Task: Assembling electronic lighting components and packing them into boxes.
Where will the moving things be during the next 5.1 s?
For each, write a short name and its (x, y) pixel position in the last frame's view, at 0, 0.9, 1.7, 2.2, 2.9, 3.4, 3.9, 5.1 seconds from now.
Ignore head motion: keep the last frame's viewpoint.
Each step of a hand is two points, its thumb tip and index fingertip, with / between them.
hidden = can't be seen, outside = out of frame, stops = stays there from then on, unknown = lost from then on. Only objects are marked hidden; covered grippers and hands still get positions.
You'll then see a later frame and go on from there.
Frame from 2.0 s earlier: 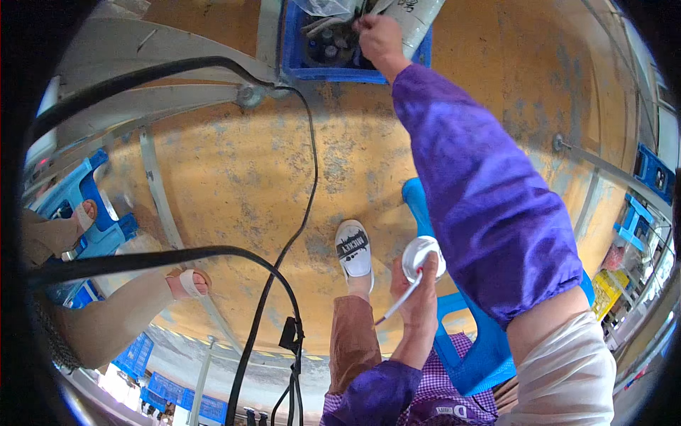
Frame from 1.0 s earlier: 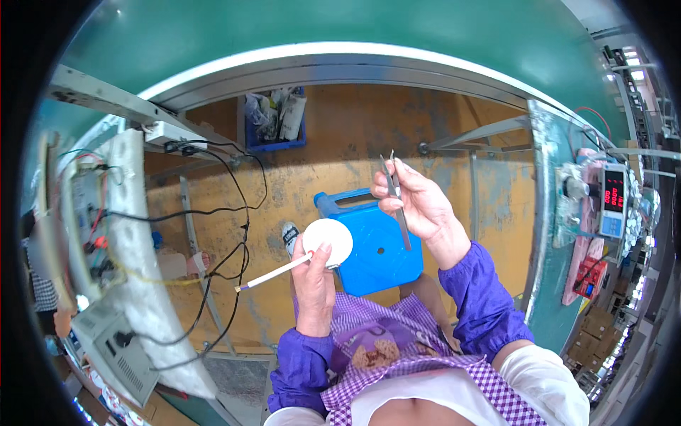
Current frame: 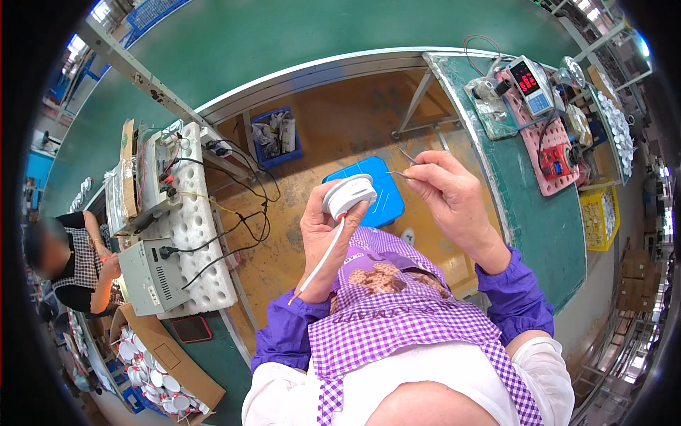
white round downlight with cable: (349, 197) (425, 240) (421, 230) (421, 232) (420, 242) (414, 263) (395, 272) (400, 283)
metal tweezers: (406, 168) (470, 228) (458, 219) (470, 219) (456, 231) (440, 250) (453, 268) (423, 274)
left hand: (366, 204)/(349, 182) (434, 245)/(427, 230) (424, 237)/(428, 220) (433, 240)/(427, 222) (426, 248)/(425, 232) (423, 270)/(420, 254) (406, 276)/(398, 265) (406, 287)/(405, 275)
right hand: (415, 184)/(415, 174) (472, 244)/(477, 235) (467, 232)/(469, 223) (474, 234)/(481, 226) (461, 242)/(468, 237) (448, 256)/(450, 253) (460, 277)/(463, 271) (430, 276)/(433, 272)

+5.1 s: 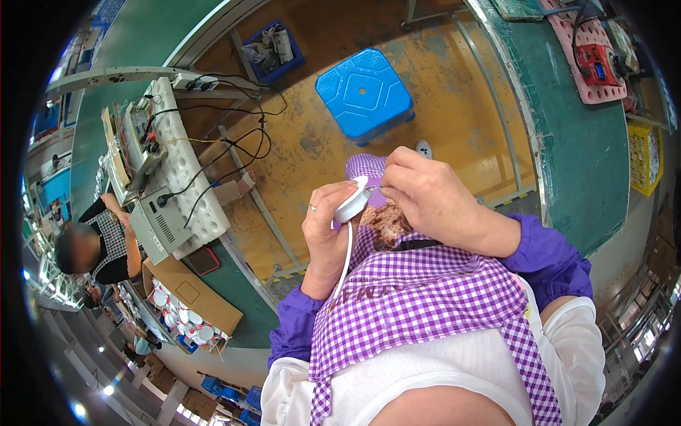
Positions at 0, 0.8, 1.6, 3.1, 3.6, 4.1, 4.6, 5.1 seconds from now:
white round downlight with cable: (352, 200) (352, 201) (354, 199) (370, 222) (365, 223) (375, 223) (387, 215) (395, 214)
metal tweezers: (377, 189) (385, 186) (379, 185) (402, 200) (401, 203) (401, 200) (414, 202) (420, 196)
left hand: (364, 204)/(354, 190) (366, 207)/(353, 192) (364, 203)/(354, 190) (387, 229)/(374, 212) (381, 234)/(367, 213) (385, 234)/(374, 212) (391, 213)/(393, 187) (398, 210)/(398, 187)
right hand: (388, 193)/(392, 186) (399, 193)/(402, 188) (393, 194)/(397, 188) (411, 214)/(413, 207) (408, 222)/(410, 210) (419, 219)/(416, 208) (426, 210)/(425, 200) (431, 214)/(433, 208)

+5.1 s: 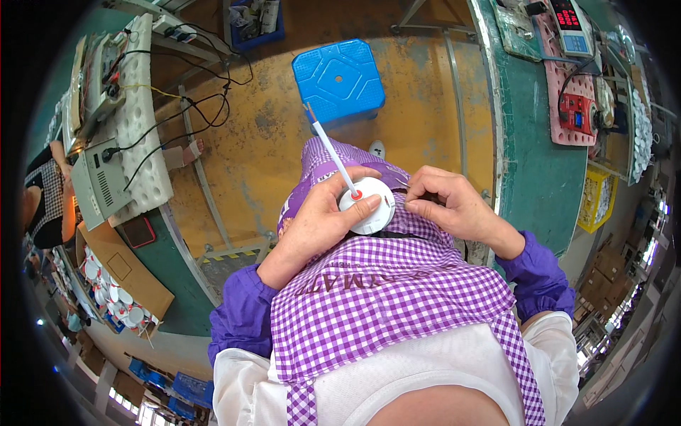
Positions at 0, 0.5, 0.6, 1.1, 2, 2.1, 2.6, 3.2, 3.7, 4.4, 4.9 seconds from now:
white round downlight with cable: (367, 206) (367, 198) (368, 189) (396, 163) (523, 126) (510, 136) (536, 179) (559, 183) (569, 210) (577, 236) (580, 238)
metal tweezers: (402, 192) (404, 194) (412, 184) (516, 169) (518, 258) (521, 251) (518, 244) (507, 254) (524, 242) (581, 250) (583, 249)
left hand: (380, 202)/(378, 178) (373, 200)/(370, 171) (374, 201)/(368, 169) (402, 171)/(392, 148) (496, 128)/(519, 130) (490, 131)/(510, 134) (511, 165)/(537, 153) (574, 172)/(567, 187) (590, 177)/(575, 211) (593, 235)/(573, 231) (589, 249)/(577, 234)
right hand: (411, 212)/(413, 206) (414, 207)/(419, 200) (420, 201)/(424, 192) (531, 195)/(539, 191) (516, 258)/(514, 259) (520, 253)/(518, 255) (516, 245)/(514, 246) (505, 252)/(502, 252) (522, 243)/(518, 244) (574, 258)/(580, 257) (576, 259)/(580, 258)

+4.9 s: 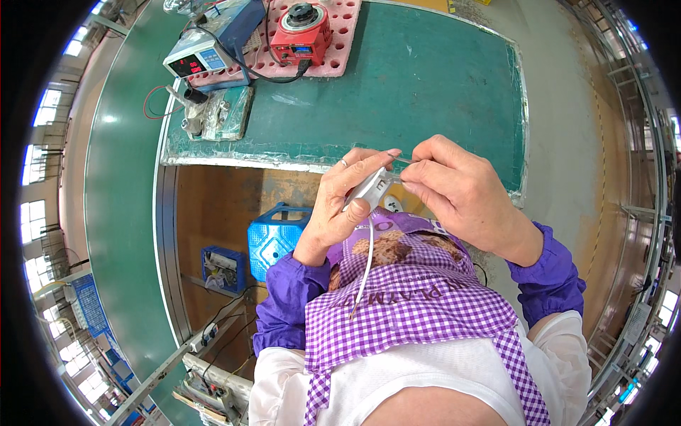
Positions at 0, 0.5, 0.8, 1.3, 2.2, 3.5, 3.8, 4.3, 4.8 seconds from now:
white round downlight with cable: (370, 190) (363, 188) (367, 188) (365, 185) (370, 189) (339, 371) (339, 387) (335, 383) (345, 386)
metal tweezers: (402, 169) (395, 166) (395, 169) (398, 179) (395, 178) (341, 357) (337, 373) (328, 368) (338, 373)
left hand: (368, 206)/(393, 155) (382, 205)/(386, 148) (385, 208)/(386, 149) (368, 198)/(379, 160) (388, 204)/(378, 163) (337, 393)/(333, 343) (339, 407)/(331, 362) (332, 400)/(325, 362) (340, 398)/(334, 367)
right hand: (414, 189)/(416, 178) (406, 183)/(411, 175) (409, 180)/(410, 173) (415, 182)/(420, 178) (408, 186)/(410, 178) (349, 353)/(348, 348) (341, 370)/(339, 365) (328, 363)/(327, 359) (335, 368)/(332, 364)

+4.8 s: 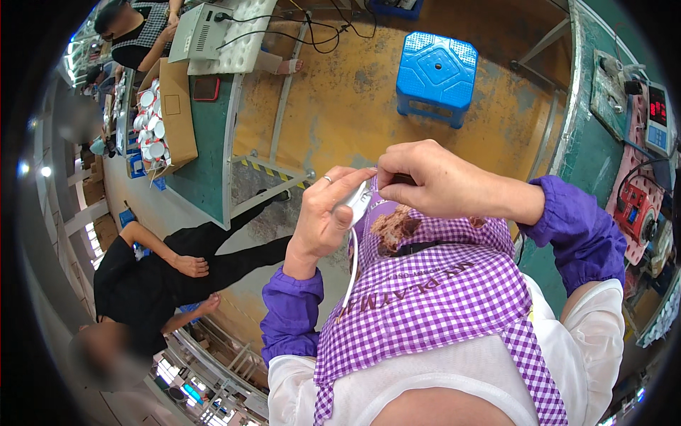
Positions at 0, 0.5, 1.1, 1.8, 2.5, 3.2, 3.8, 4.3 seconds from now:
white round downlight with cable: (354, 202) (347, 210) (371, 148) (384, 171) (367, 172) (376, 179) (355, 191) (344, 186)
metal tweezers: (375, 191) (364, 200) (389, 179) (421, 153) (396, 157) (394, 168) (379, 179) (367, 182)
left hand: (352, 211)/(369, 172) (334, 209)/(365, 187) (344, 111)/(400, 130) (365, 166)/(409, 148) (361, 174)/(388, 146) (362, 155)/(396, 163) (336, 188)/(377, 169) (344, 194)/(365, 159)
right hand: (388, 191)/(391, 184) (378, 203)/(379, 194) (657, 243)/(663, 246) (429, 176)/(434, 170) (408, 172)/(412, 164) (407, 177)/(412, 170) (396, 190)/(397, 179) (384, 191)/(384, 175)

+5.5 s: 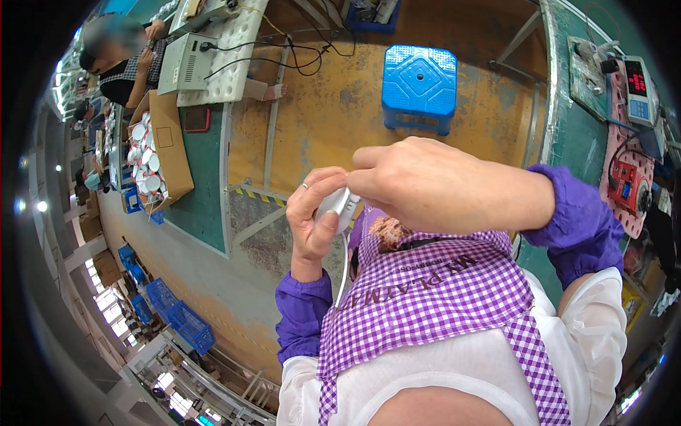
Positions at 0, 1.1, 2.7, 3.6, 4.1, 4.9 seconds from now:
white round downlight with cable: (338, 208) (314, 218) (273, 266) (275, 262) (277, 252) (254, 256)
left hand: (345, 218)/(352, 182) (320, 230)/(317, 186) (283, 275)/(261, 235) (275, 275)/(260, 233) (276, 252)/(269, 221) (251, 289)/(237, 222)
right hand: (402, 215)/(360, 198) (355, 221)/(344, 206) (307, 245)/(279, 241) (302, 253)/(281, 254) (294, 223)/(284, 227) (281, 236)/(278, 228)

